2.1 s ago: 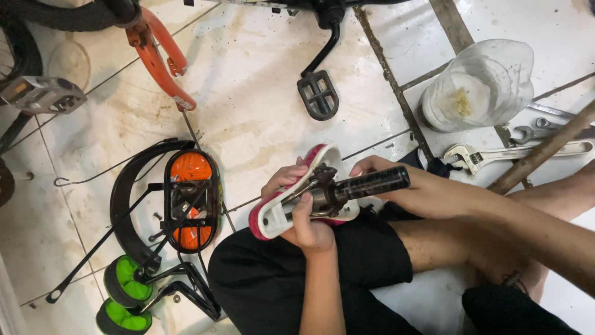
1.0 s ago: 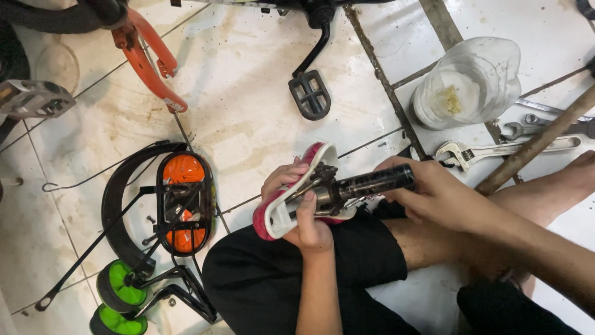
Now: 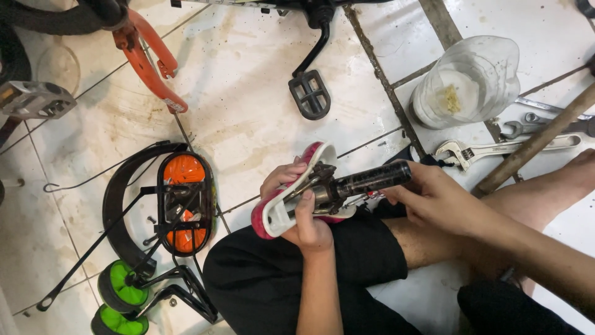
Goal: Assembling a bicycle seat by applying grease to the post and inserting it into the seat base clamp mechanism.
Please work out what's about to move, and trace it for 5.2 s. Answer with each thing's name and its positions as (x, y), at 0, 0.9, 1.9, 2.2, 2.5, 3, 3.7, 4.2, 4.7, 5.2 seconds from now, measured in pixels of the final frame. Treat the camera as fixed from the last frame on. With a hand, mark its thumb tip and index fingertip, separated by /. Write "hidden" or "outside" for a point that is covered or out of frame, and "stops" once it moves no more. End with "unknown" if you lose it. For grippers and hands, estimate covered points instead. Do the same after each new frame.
pink and white bicycle seat with black post: (316, 192) (316, 194) (317, 190) (320, 192) (332, 196) (332, 195) (324, 193) stops
red Y-shaped socket wrench: (377, 195) (386, 201) (394, 197) (384, 207) (384, 224) (383, 224) (377, 202) (382, 198) (381, 197) (370, 200)
left hand: (312, 185)/(297, 182) (313, 184)/(299, 184) (313, 185)/(296, 182) (318, 186)/(303, 185) (330, 191)/(315, 184) (328, 190)/(316, 183) (320, 189)/(304, 183) (317, 185)/(304, 183) stops
right hand: (395, 191)/(389, 193) (392, 206)/(375, 198) (387, 208)/(380, 207) (370, 196)/(381, 204) (359, 215)/(367, 217) (354, 212)/(372, 216) (376, 197)/(384, 217) (371, 197)/(387, 219) (370, 199)/(377, 211) (371, 212)/(367, 207)

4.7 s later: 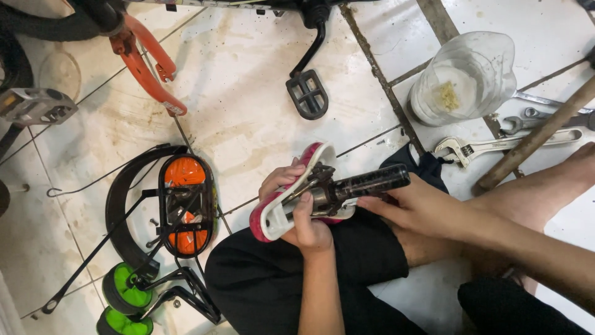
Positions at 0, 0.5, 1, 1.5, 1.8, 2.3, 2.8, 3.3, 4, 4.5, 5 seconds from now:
pink and white bicycle seat with black post: (315, 193) (315, 193) (312, 192) (315, 192) (317, 193) (316, 196) (313, 194) (303, 195) (299, 192) (303, 193) (317, 193)
dark cloth rag: (418, 167) (418, 167) (418, 167) (418, 167) (418, 167) (418, 167) (396, 184) (404, 203) (372, 199) (399, 196) (398, 174)
left hand: (312, 187)/(299, 185) (312, 186)/(298, 184) (312, 184)/(298, 186) (310, 188)/(296, 185) (313, 186)/(299, 187) (312, 191)/(299, 187) (308, 190)/(296, 188) (295, 186)/(287, 188) (317, 190)/(279, 176) (307, 192)/(284, 183) (313, 190)/(299, 186)
right hand: (366, 200)/(373, 211) (367, 213)/(364, 208) (376, 217)/(368, 204) (379, 220)/(366, 223) (387, 214)/(373, 198) (380, 184)/(375, 187) (392, 202)/(388, 167) (416, 208)/(416, 190) (376, 208)/(363, 191) (389, 191)/(395, 178) (380, 204)/(382, 190)

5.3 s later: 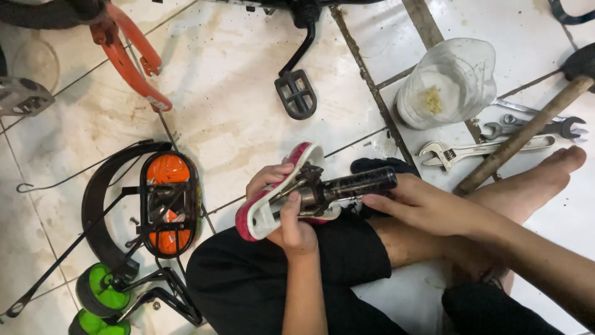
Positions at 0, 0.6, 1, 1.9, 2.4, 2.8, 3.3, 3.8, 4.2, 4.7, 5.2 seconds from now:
pink and white bicycle seat with black post: (301, 192) (299, 189) (301, 190) (301, 192) (290, 189) stops
red Y-shaped socket wrench: (367, 198) (358, 200) (358, 201) (329, 224) (345, 202) (359, 194) (351, 196) (337, 203) (345, 198) (337, 206) (347, 201)
left hand: (298, 187)/(283, 182) (295, 185)/(280, 180) (296, 185)/(282, 182) (299, 186)/(285, 182) (288, 186)/(273, 183) (284, 201)/(265, 179) (290, 193)/(270, 179) (284, 199)/(267, 177) (284, 178)/(276, 179) (290, 182)/(272, 184) (296, 180)/(274, 182)
right hand: (371, 196)/(362, 204) (367, 197)/(350, 201) (370, 194)/(360, 202) (355, 216)/(344, 214) (366, 205)/(347, 192) (363, 206)/(362, 198) (373, 203)/(370, 221) (352, 187)/(333, 181) (351, 198)/(350, 203) (348, 205)/(339, 204) (339, 207)/(330, 205)

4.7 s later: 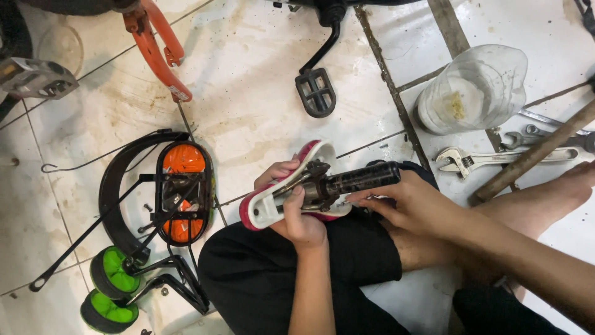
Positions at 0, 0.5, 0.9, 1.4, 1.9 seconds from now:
pink and white bicycle seat with black post: (306, 186) (304, 186) (312, 189) (318, 192) (300, 187)
left hand: (306, 178)/(289, 179) (312, 177)/(291, 177) (312, 181)/(295, 179) (315, 189)/(301, 182) (296, 192)/(280, 176)
right hand: (362, 205)/(353, 204) (353, 206)/(344, 204) (345, 199)/(365, 210) (340, 210)/(368, 219) (363, 203)/(371, 201)

